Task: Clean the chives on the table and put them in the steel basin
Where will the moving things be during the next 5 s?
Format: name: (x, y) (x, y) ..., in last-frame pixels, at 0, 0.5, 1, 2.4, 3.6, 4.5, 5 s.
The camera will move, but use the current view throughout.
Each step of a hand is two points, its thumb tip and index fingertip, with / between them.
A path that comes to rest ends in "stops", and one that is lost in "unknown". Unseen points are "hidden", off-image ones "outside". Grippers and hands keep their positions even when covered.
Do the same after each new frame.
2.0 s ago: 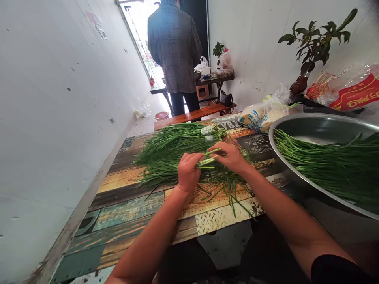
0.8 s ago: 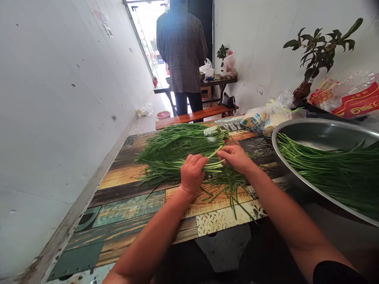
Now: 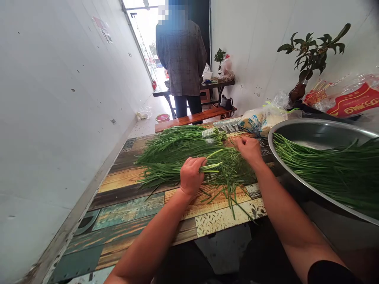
handful of green chives: (204, 168) (205, 168) (192, 161) (205, 171) (197, 171) (212, 169) (206, 165)
left hand: (204, 162)/(207, 161) (204, 163)/(207, 163) (189, 157)/(194, 152) (206, 163)/(208, 162) (195, 160)/(198, 157) (211, 161)/(214, 155) (206, 161)/(209, 157)
right hand: (235, 139)/(234, 145) (217, 151)/(228, 161) unknown

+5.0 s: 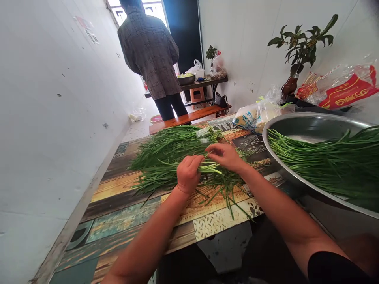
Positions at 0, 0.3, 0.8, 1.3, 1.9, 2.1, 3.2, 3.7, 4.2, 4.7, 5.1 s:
handful of green chives: (201, 166) (201, 166) (202, 167) (203, 167) (202, 168) (203, 169) hidden (202, 168) (205, 172) (199, 164) (195, 162)
right hand: (209, 154)/(206, 152) (219, 147)/(212, 143) (206, 155)/(206, 158) (210, 149)/(212, 150) (214, 144)/(215, 150) (207, 158)/(206, 160) (211, 149)/(215, 150) (211, 148)/(213, 150) (204, 156)/(216, 164) (227, 146)/(226, 146) (224, 140)/(223, 141)

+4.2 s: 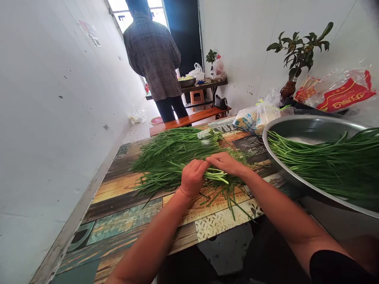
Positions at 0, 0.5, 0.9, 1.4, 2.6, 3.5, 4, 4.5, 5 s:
handful of green chives: (207, 173) (200, 165) (197, 164) (201, 167) (203, 169) (202, 167) (199, 166) (162, 158) (202, 165)
left hand: (207, 167)/(210, 165) (195, 163)/(199, 159) (197, 160)/(197, 156) (200, 163)/(205, 161) (201, 165)/(206, 164) (202, 164)/(206, 163) (196, 162)/(201, 155) (163, 153)/(161, 145) (201, 160)/(206, 154)
right hand: (206, 158)/(217, 166) (228, 148)/(227, 148) (225, 142)/(223, 143) (211, 155)/(213, 157) (211, 160)/(211, 161) (211, 150)/(207, 150) (228, 143)/(226, 141) (225, 145)/(224, 144) (213, 157)/(211, 157)

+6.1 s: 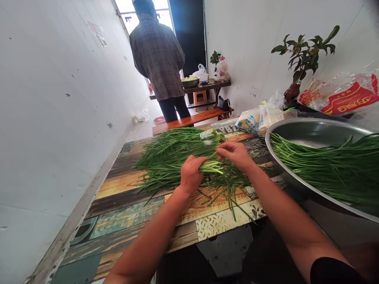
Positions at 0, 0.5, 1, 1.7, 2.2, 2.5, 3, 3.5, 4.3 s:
handful of green chives: (204, 166) (204, 167) (200, 164) (203, 166) (203, 163) (204, 165) (191, 159) (152, 164) (198, 160)
left hand: (206, 162)/(208, 160) (206, 163)/(209, 161) (204, 161)/(207, 160) (204, 163)/(208, 161) (204, 163)/(207, 161) (205, 163)/(209, 161) (192, 155)/(195, 148) (152, 153)/(152, 146) (204, 158)/(207, 158)
right hand: (216, 150)/(215, 149) (210, 159)/(210, 161) (223, 142)/(222, 145) (214, 153)/(212, 155) (220, 150)/(217, 152) (227, 144)/(225, 145) (236, 145)/(235, 145) (231, 150)/(229, 149) (215, 156)/(214, 154)

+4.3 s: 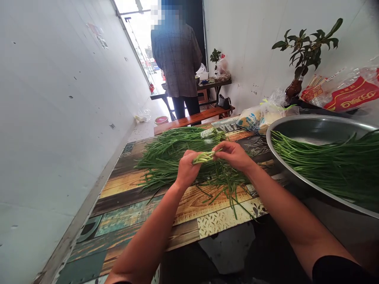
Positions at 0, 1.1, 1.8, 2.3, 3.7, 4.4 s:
handful of green chives: (198, 159) (203, 167) (204, 167) (204, 167) (201, 162) (196, 159)
left hand: (204, 157)/(208, 156) (208, 161)/(209, 159) (208, 161)/(209, 160) (208, 161)/(209, 160) (203, 159)/(207, 157) (196, 156)/(201, 151)
right hand: (215, 155)/(214, 152) (218, 149)/(217, 151) (214, 152)/(215, 157) (217, 152)/(217, 157) (232, 137)/(233, 144) (223, 143)/(223, 145)

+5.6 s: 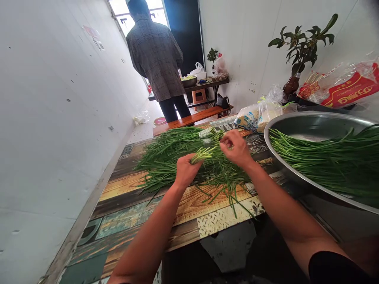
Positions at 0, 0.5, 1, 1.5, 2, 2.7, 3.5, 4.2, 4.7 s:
handful of green chives: hidden (198, 157) (198, 158) (198, 157) (197, 157) (196, 157) (199, 159) (166, 163) (193, 159)
right hand: (222, 144)/(222, 144) (209, 157)/(207, 160) (212, 146)/(209, 150) (214, 147)/(211, 147) (212, 146)/(213, 151) (211, 152)/(211, 156) (211, 147)/(215, 160) (228, 146)/(227, 147) (226, 143)/(224, 142)

